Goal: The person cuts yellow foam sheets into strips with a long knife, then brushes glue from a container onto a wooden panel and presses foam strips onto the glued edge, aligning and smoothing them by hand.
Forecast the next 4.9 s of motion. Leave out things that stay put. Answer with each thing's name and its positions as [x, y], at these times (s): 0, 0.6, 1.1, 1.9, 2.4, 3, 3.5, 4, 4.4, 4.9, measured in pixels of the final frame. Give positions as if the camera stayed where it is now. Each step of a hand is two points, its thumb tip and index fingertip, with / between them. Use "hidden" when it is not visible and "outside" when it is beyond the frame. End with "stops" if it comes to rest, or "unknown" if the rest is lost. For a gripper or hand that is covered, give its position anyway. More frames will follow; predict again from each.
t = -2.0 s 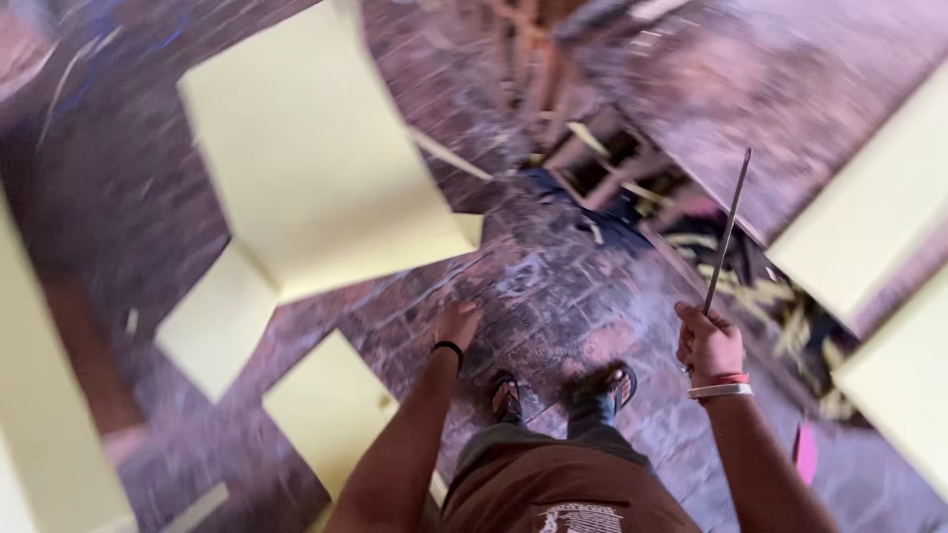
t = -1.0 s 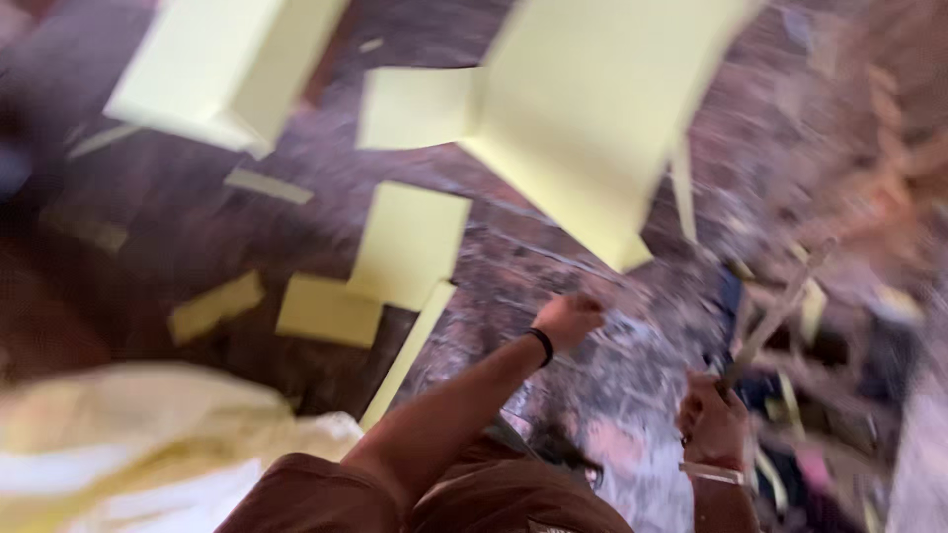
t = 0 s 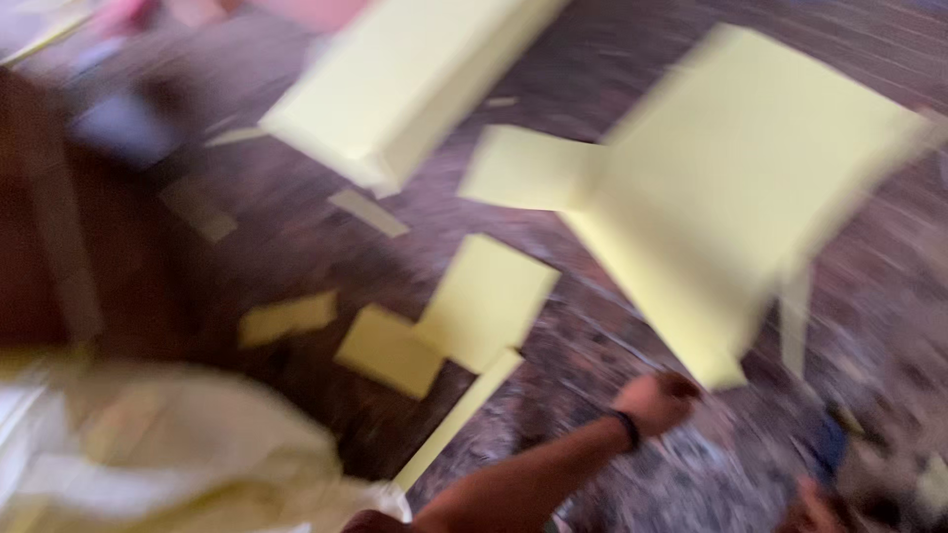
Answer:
left hand: [686, 408]/[698, 396] outside outside outside outside outside outside outside outside outside

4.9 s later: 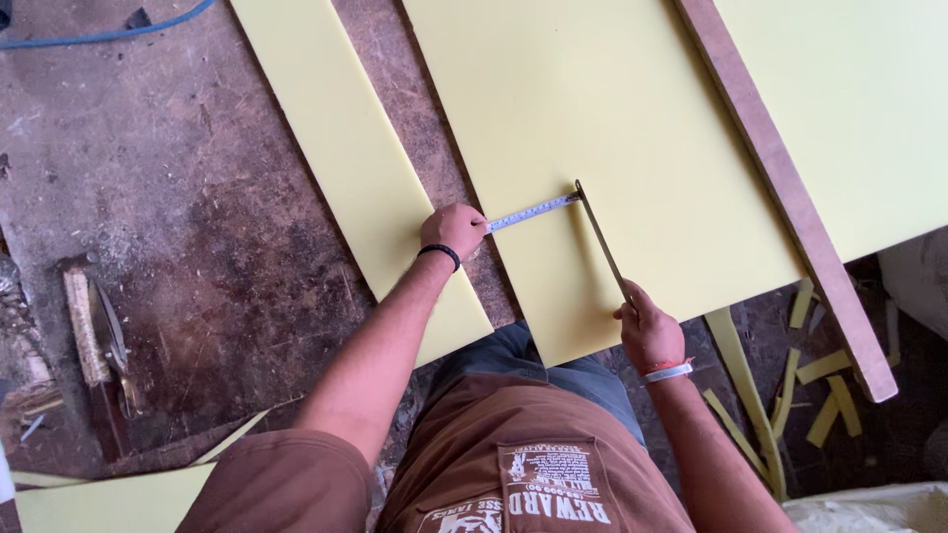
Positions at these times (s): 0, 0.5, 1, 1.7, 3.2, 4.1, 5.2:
steel ruler blade: [604, 249] [607, 260] [618, 227] [538, 54] [730, 37] [546, 142] [536, 188]
blue tape measure: [470, 231] [471, 234] [421, 149] [388, 37] [382, 61] [365, 96] [365, 96]
long wooden straightedge: [763, 141] [763, 141] [763, 141] [763, 141] [709, 10] [536, 68] [588, 80]
left hand: [485, 226]/[485, 224] [487, 231]/[486, 229] [444, 133]/[444, 134] [411, 26]/[412, 26] [398, 59]/[402, 59] [520, 119]/[472, 76] [536, 110]/[496, 64]
right hand: [627, 306]/[625, 280] [632, 315]/[625, 288] [631, 289]/[635, 267] [557, 115]/[558, 106] [719, 112]/[748, 92] [540, 209]/[566, 194] [562, 244]/[581, 211]

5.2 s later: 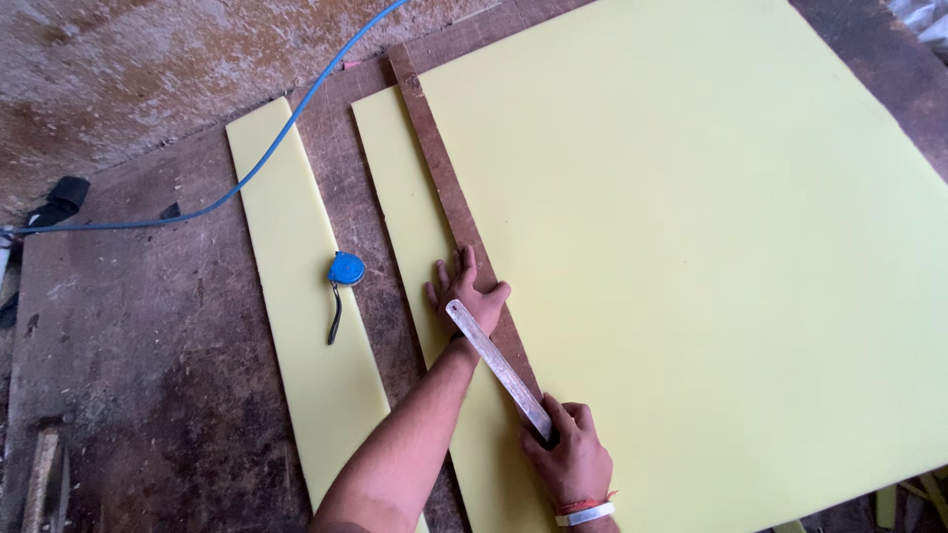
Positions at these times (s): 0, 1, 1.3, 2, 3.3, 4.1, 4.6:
steel ruler blade: [499, 369] [514, 451] [519, 448] [512, 321] [457, 132] [463, 196] [515, 328]
long wooden straightedge: [489, 303] [499, 348] [502, 340] [480, 280] [455, 219] [456, 221] [485, 297]
left hand: [505, 287]/[466, 246] [502, 289]/[465, 247] [501, 289]/[465, 248] [491, 254]/[452, 215] [463, 236]/[438, 168] [464, 241]/[438, 169] [484, 303]/[466, 237]
right hand: [526, 436]/[548, 396] [548, 528]/[570, 493] [547, 523]/[571, 490] [501, 391]/[507, 383] [479, 177]/[482, 149] [486, 243]/[472, 214] [538, 383]/[523, 350]

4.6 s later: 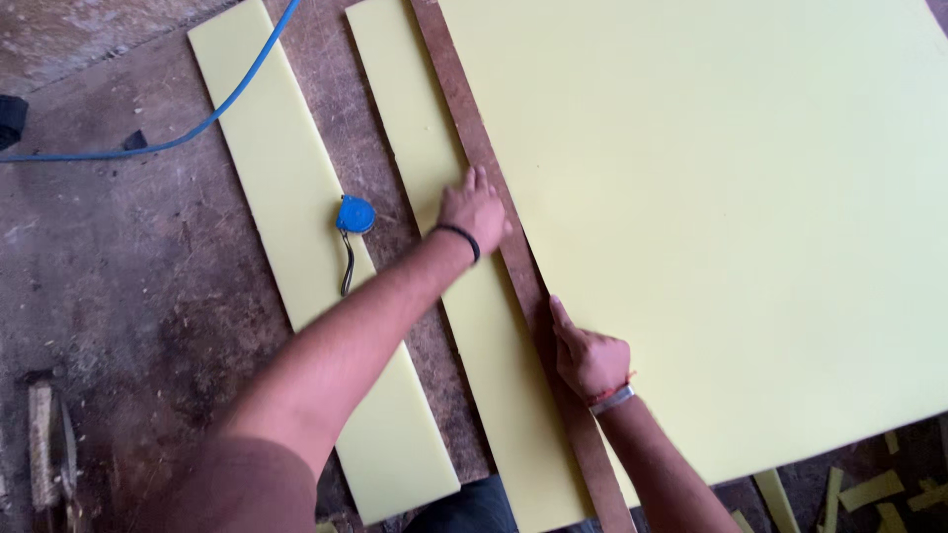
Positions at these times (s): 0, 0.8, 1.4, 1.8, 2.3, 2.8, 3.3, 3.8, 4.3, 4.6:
steel ruler blade: [541, 277] [589, 421] [609, 493] [620, 515] outside [623, 393] [724, 389] [814, 303] [507, 290] [509, 306]
long wooden straightedge: [511, 244] [518, 284] [524, 319] [523, 328] [533, 333] [533, 306] [594, 227] [648, 176] [622, 126] [622, 126]
yellow foam strip: hidden hidden [471, 304] [471, 304] [471, 304] [471, 304] [480, 272] [433, 288] [306, 307] [284, 304]
left hand: [506, 249]/[487, 176] [544, 358]/[517, 275] [557, 420]/[526, 320] [554, 419]/[522, 319] [564, 425]/[531, 323] [571, 426]/[540, 353] [514, 381]/[487, 369] [453, 409]/[443, 398] [309, 476]/[277, 471] [320, 436]/[313, 430]
right hand: [563, 332]/[550, 300] [610, 477]/[598, 438] outside/[630, 522] outside/[634, 532] outside [618, 491]/[624, 499] [718, 457]/[703, 448] [790, 373]/[791, 372] [572, 356]/[558, 345] [557, 375]/[548, 364]

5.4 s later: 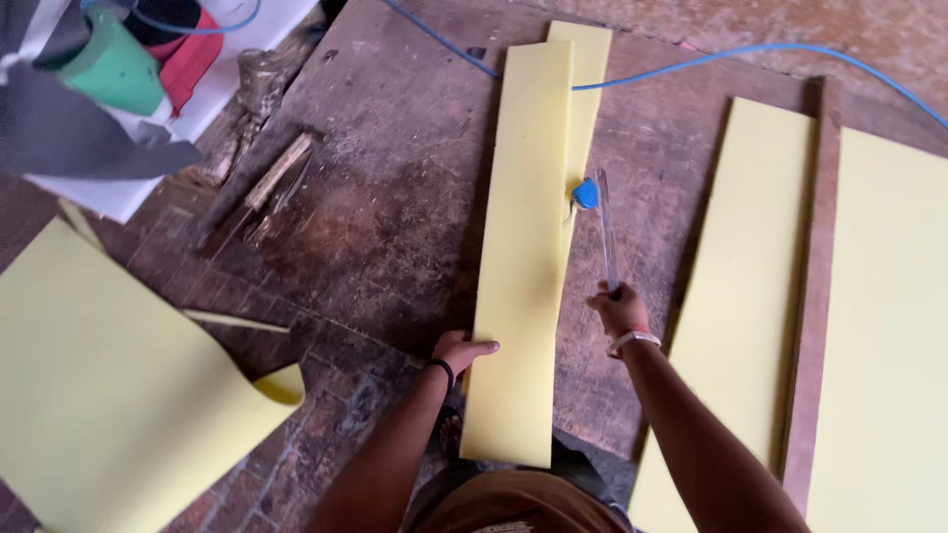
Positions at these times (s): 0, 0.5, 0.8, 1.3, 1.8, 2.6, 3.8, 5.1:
steel ruler blade: [607, 237] [519, 166] [488, 172] [231, 424] [12, 520] outside outside outside
yellow foam strip: [579, 133] [501, 185] [420, 216] [228, 420] outside outside outside outside
yellow foam strip: [523, 244] [444, 249] [373, 249] [183, 380] outside outside outside outside
left hand: [499, 345]/[487, 340] [383, 381]/[367, 377] [304, 432]/[282, 427] outside outside outside outside outside
right hand: [587, 297]/[599, 286] [539, 210]/[546, 196] [495, 231]/[502, 213] [275, 447]/[270, 439] outside outside outside outside

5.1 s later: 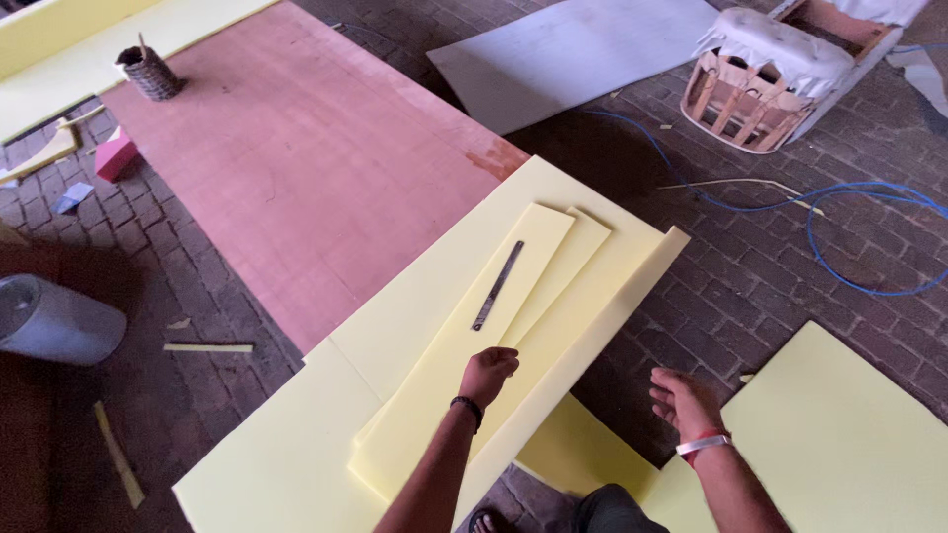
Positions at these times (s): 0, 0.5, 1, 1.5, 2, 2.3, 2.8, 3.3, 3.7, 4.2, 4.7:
left hand: [514, 364]/[514, 355] [641, 292]/[639, 288] [668, 191]/[666, 190] [647, 95]/[645, 94] [584, 43]/[580, 44] [525, 70]/[521, 72] [427, 14]/[424, 18] outside [292, 26]/[288, 34] [216, 7]/[215, 14] [203, 32]/[203, 41]
right hand: [659, 374]/[656, 371] [774, 334]/[769, 338] [806, 214]/[796, 218] [767, 103]/[752, 110] [668, 18]/[660, 26] [589, 5]/[583, 15] outside outside outside [223, 5]/[224, 15] [109, 55]/[113, 73]

